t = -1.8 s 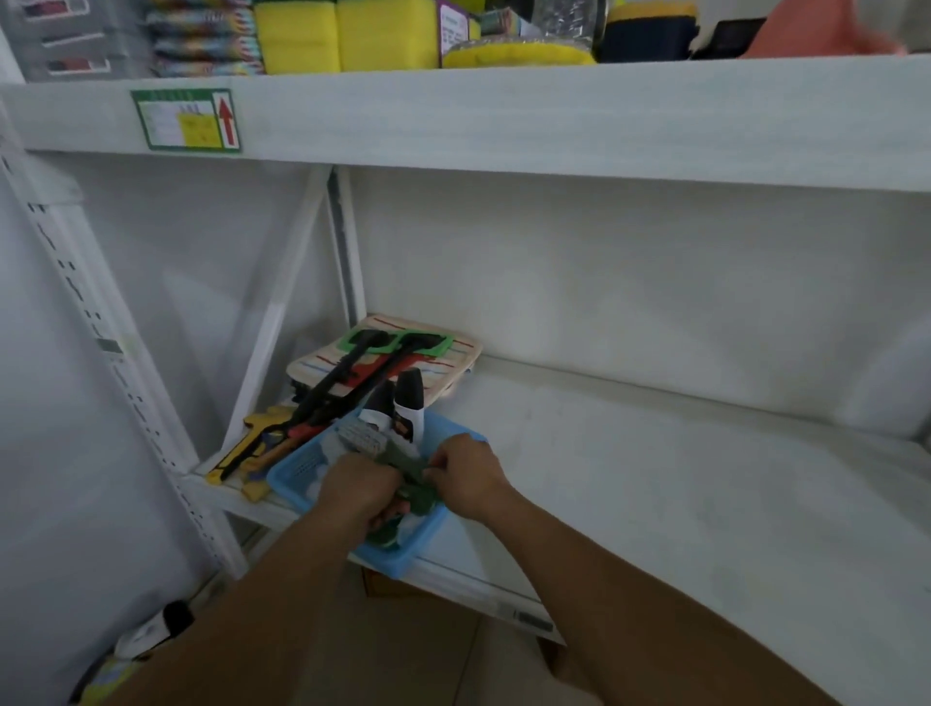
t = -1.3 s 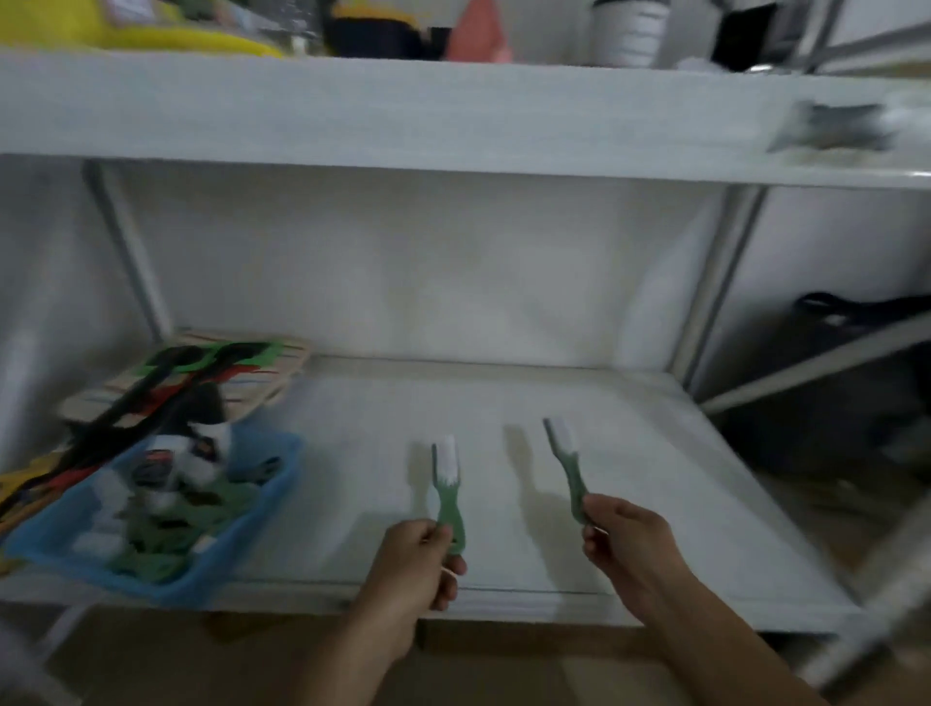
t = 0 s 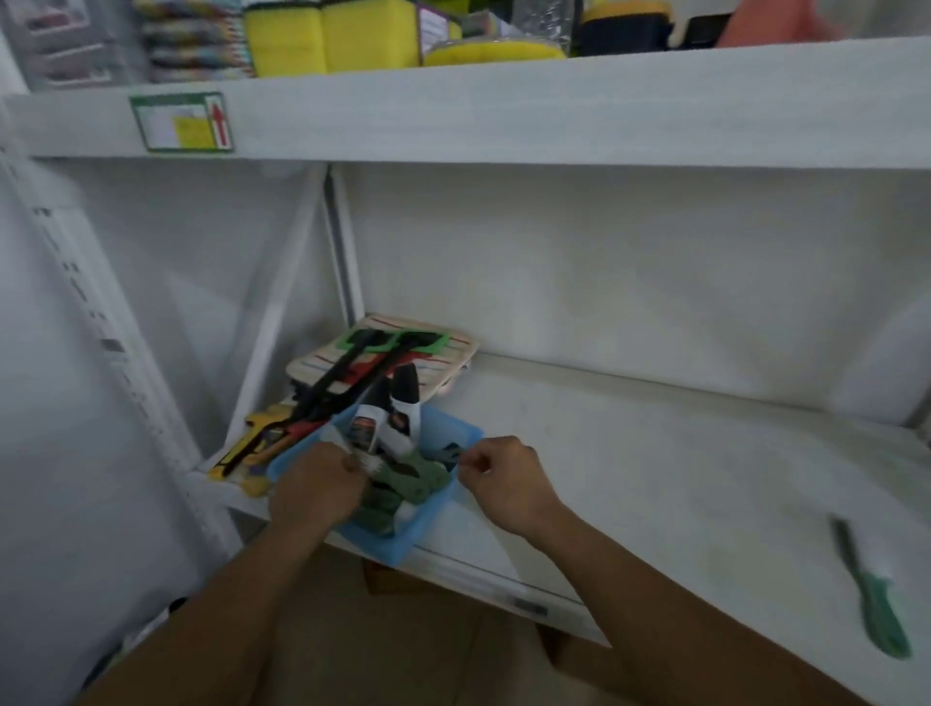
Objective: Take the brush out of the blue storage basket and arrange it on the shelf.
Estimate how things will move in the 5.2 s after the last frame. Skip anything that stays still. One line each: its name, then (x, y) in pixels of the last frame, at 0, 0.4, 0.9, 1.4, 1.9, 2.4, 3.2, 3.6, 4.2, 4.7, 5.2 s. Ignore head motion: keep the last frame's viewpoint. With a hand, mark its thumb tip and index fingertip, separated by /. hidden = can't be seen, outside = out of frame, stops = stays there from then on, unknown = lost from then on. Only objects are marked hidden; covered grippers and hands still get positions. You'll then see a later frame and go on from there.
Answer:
green brush with white bristles: hidden (408, 450) (475, 439) (811, 538) stops
green brush with white bristles: hidden (319, 444) (375, 411) (725, 497) (765, 525) stops
green brush with white bristles: hidden hidden hidden hidden hidden (382, 473) (420, 420) (733, 510) (726, 504) stops
green brush with white bristles: hidden hidden hidden hidden hidden (420, 493) (521, 416) outside outside stops
left hand: (353, 464)/(343, 490) (371, 482)/(348, 478) (384, 437)/(375, 461) (732, 528)/(709, 523) (716, 544)/(713, 525) (370, 474)/(357, 486) (442, 468)/(446, 460) (753, 552)/(766, 544) (799, 587)/(829, 597) (402, 458)/(400, 485) (378, 500)/(365, 476)
right hand: (466, 469)/(462, 481) (441, 488)/(443, 467) (499, 470)/(502, 481) (828, 594)/(833, 594) (813, 599)/(798, 570) (446, 472)/(437, 471) (552, 467)/(554, 477) outside outside (592, 477)/(574, 471) (452, 464)/(452, 451)

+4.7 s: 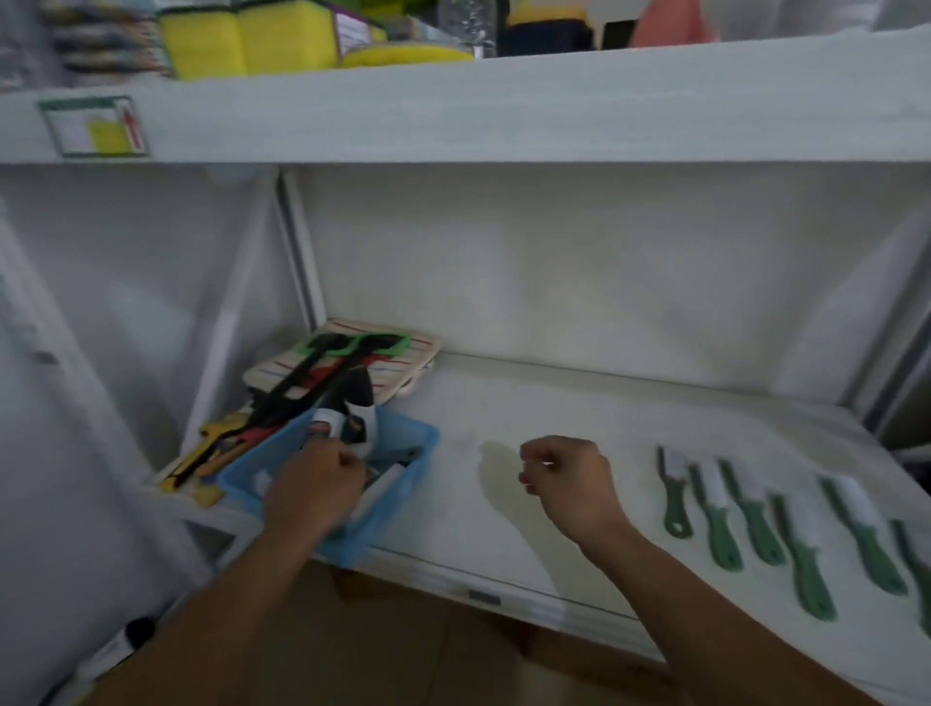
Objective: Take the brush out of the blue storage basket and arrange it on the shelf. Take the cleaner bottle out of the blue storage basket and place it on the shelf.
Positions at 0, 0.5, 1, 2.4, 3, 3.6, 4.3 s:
green brush with white bristles: hidden (257, 478) (264, 484) (696, 455) (772, 538) (743, 563) (743, 563)
gray-blue brush with white bristles: (402, 459) (385, 455) (369, 452) (870, 517) (838, 525) (831, 538) (831, 538)
left hand: (351, 458)/(348, 484) (330, 501)/(318, 478) (339, 506)/(338, 483) (638, 490)/(633, 478) (747, 606)/(727, 571) (549, 513)/(546, 521) (323, 490)/(336, 477)
right hand: (538, 466)/(520, 461) (406, 462)/(407, 450) (393, 456)/(399, 443) (904, 572)/(893, 551) (871, 596)/(855, 574) (696, 516)/(681, 496) (388, 470)/(390, 459)

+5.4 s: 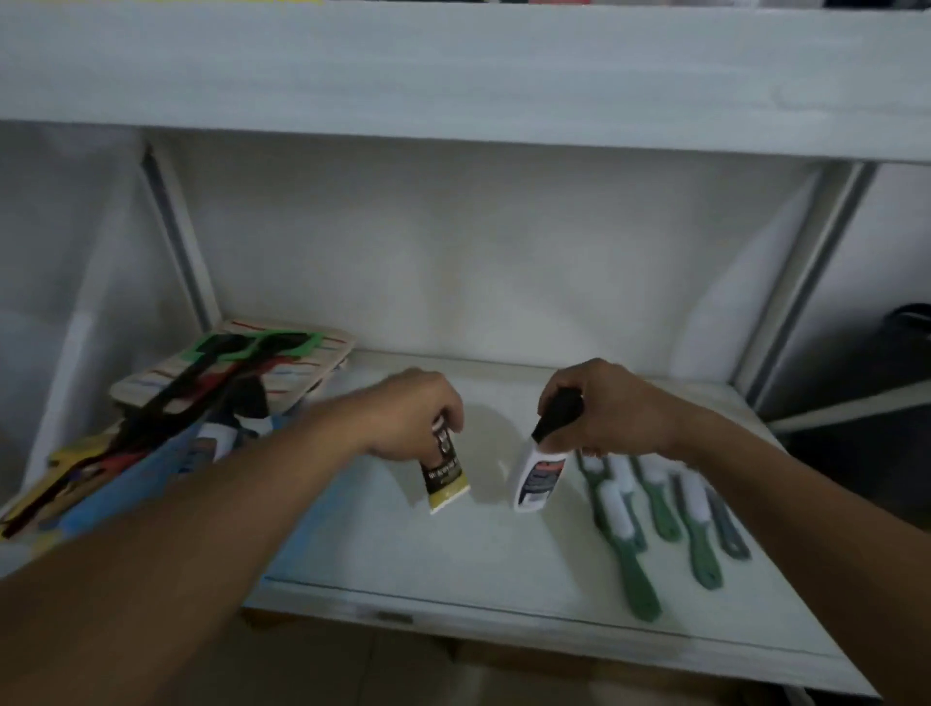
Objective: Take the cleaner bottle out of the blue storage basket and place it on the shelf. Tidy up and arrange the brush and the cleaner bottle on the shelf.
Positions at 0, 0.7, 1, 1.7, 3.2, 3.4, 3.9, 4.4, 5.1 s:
green brush with white bristles: (697, 527) (697, 527) (697, 527) (697, 527) (697, 527) (697, 527) (697, 527) (697, 527) (710, 501)
green brush with white bristles: (751, 500) (751, 500) (751, 500) (751, 500) (751, 500) (751, 500) (751, 500) (751, 500) (761, 481)
black and yellow tube: (442, 466) (510, 499) (478, 509) (465, 503) (474, 506) stops
white cleaner bottle with black cap: (547, 454) (568, 497) stops
white cleaner bottle with black cap: (211, 440) (211, 440) (211, 440) (211, 440) (257, 361) (385, 355) (496, 413) stops
white cleaner bottle with black cap: (253, 409) (253, 409) (253, 409) (253, 409) (359, 340) (497, 328) (556, 422) stops
left hand: (437, 458)/(460, 430) (522, 493)/(534, 426) (433, 481)/(437, 411) (379, 490)/(390, 448) (268, 376)/(267, 355) (399, 378)/(391, 355) (506, 429)/(499, 417) (465, 395)/(463, 375) (724, 548)/(708, 519)
right hand: (548, 449)/(551, 427) (557, 490)/(547, 428) (498, 417)/(505, 363) (478, 519)/(476, 490) (352, 341)/(355, 325) (488, 326)/(496, 307) (553, 426)/(558, 417) (712, 424)/(708, 397) (771, 541)/(763, 535)

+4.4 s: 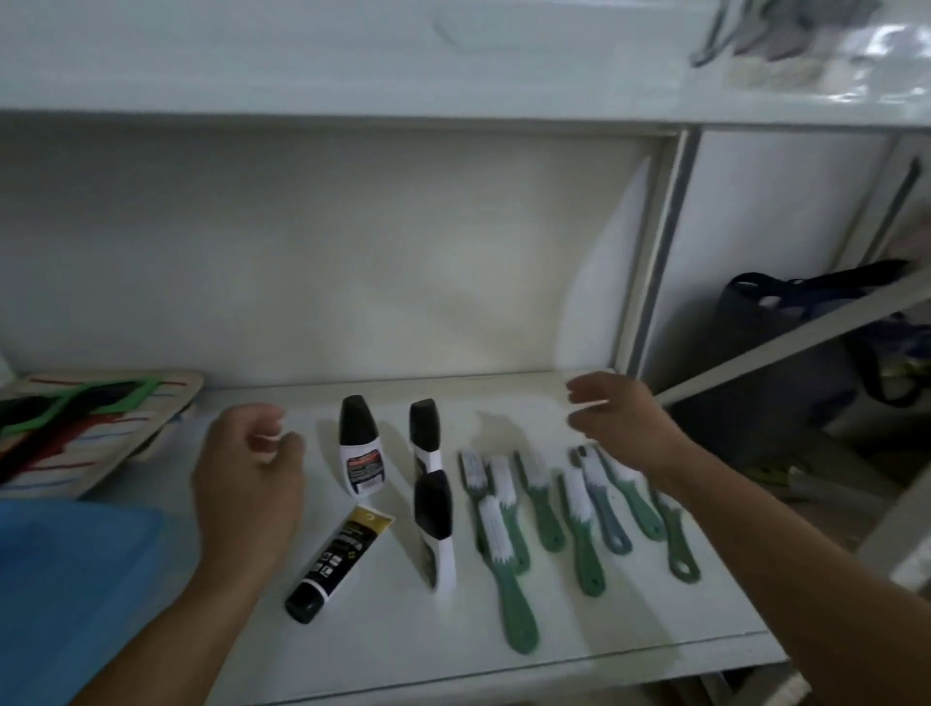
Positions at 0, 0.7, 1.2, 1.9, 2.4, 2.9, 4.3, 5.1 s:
green brush with white bristles: (675, 533) (675, 533) (675, 533) (675, 533) (675, 533) hidden (712, 523) (731, 544)
green brush with white bristles: (580, 530) (590, 499) (569, 444) (571, 456) (571, 456) (571, 456) (571, 456) (563, 443)
green brush with white bristles: (540, 498) (540, 498) (540, 498) (540, 466) (538, 456) (543, 469) (543, 469) (534, 442)
green brush with white bristles: (508, 509) (508, 509) (508, 509) (508, 509) (508, 509) (508, 509) (508, 509) (526, 532)
green brush with white bristles: (633, 495) (628, 469) (612, 431) (637, 440) stops
green brush with white bristles: (505, 574) (505, 574) (505, 574) (505, 574) (505, 574) (504, 531) (673, 534) (679, 542)
gray-blue brush with white bristles: (601, 499) (601, 499) (601, 499) (601, 499) (603, 446) (611, 447) stops
left hand: (289, 442)/(283, 418) (604, 549)/(589, 518) (636, 514)/(616, 492) (577, 527)/(577, 506) (599, 523)/(577, 474) (600, 564)/(562, 511) (704, 668)/(706, 608) (580, 643)/(558, 616)
right hand: (575, 422)/(570, 393) (648, 528)/(643, 521) (632, 456)/(624, 454) (663, 514)/(645, 469) (607, 504)/(600, 468) (620, 519)/(614, 467) (726, 576)/(706, 547) (543, 513)/(536, 479)

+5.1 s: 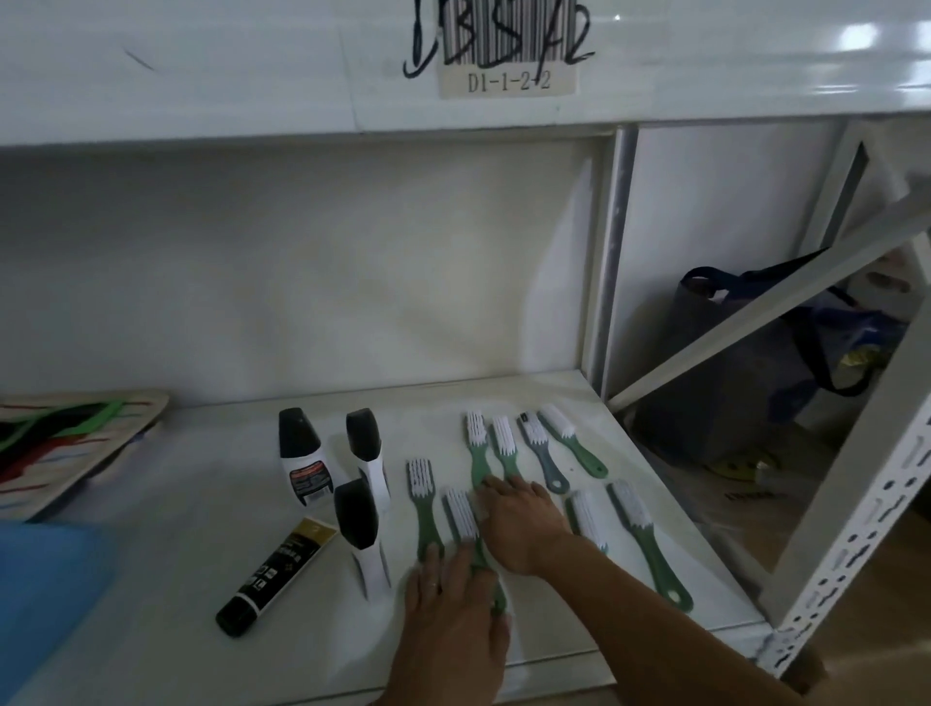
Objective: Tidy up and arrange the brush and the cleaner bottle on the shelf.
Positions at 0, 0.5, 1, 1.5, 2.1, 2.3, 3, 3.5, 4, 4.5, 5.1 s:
green brush with white bristles: (649, 543) (649, 543) (649, 543) (649, 543) (649, 543) (649, 543) (649, 543) (649, 543) (649, 543) (649, 543) (653, 566)
green brush with white bristles: (470, 539) (493, 550) (505, 554) (518, 534) (530, 537) (530, 535) (538, 570) stops
green brush with white bristles: (423, 507) (435, 514) (463, 535) (487, 542) (487, 551) (488, 549) (492, 582) stops
green brush with white bristles: (588, 521) (588, 521) (588, 521) (588, 521) (588, 521) (588, 521) (588, 521) (588, 521) (588, 521) (588, 521) (612, 564)
gray-blue brush with white bristles: (543, 451) (543, 451) (543, 451) (543, 451) (543, 451) (543, 451) (543, 451) (543, 451) (546, 440) (555, 431) (557, 438)
left hand: (507, 650)/(495, 622) (512, 625)/(512, 557) (477, 605)/(479, 536) (486, 599)/(502, 549) (515, 626)/(513, 577) (520, 626)/(508, 562) (473, 488)/(489, 473) (473, 488)/(475, 474) (560, 478)/(551, 468) (569, 474)/(560, 454) (601, 543)/(589, 489)
right hand: (486, 519)/(484, 484) (518, 548)/(491, 515) (508, 628)/(496, 583) (521, 609)/(524, 564) (546, 613)/(534, 591) (546, 619)/(535, 596) (552, 501)/(524, 481) (530, 486)/(523, 478) (593, 460)/(596, 449) (593, 453)/(601, 448) (624, 513)/(618, 484)

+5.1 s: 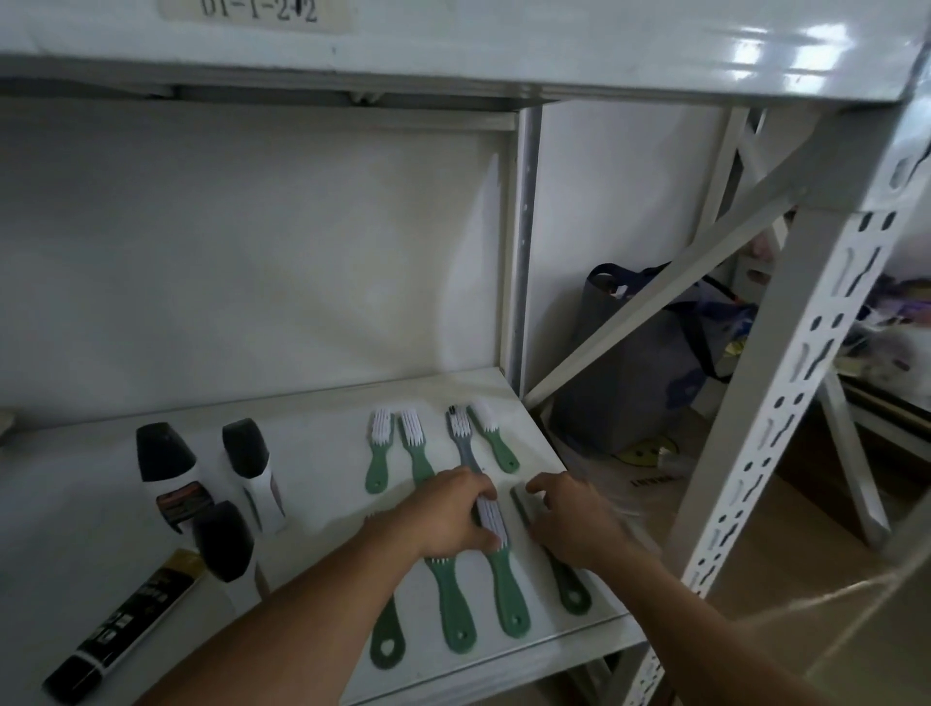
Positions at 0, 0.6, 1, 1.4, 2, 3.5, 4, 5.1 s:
green brush with white bristles: (556, 560) (551, 550) (551, 550) (551, 550) (551, 550) (551, 550) (520, 503) (543, 532)
green brush with white bristles: (378, 450) (378, 450) (378, 450) (378, 450) (378, 430) (368, 432) (366, 457) (366, 457)
green brush with white bristles: (387, 629) (387, 629) (387, 629) (387, 629) (387, 629) (387, 629) (377, 569) (378, 558)
gray-blue brush with white bristles: (463, 438) (463, 438) (463, 436) (459, 433) (425, 418) stops
left hand: (505, 543)/(496, 488) (484, 486)/(483, 459) (463, 473)/(471, 466) (468, 479)/(468, 472) (387, 474)/(381, 463) (388, 472)/(367, 470) (417, 631)/(387, 594) (487, 651)/(475, 604)
right hand: (530, 510)/(525, 481) (539, 497)/(534, 465) (511, 456)/(501, 459) (496, 468)/(503, 461) (413, 473)/(432, 452) (416, 460)/(431, 453) (501, 529)/(508, 530) (550, 583)/(560, 585)

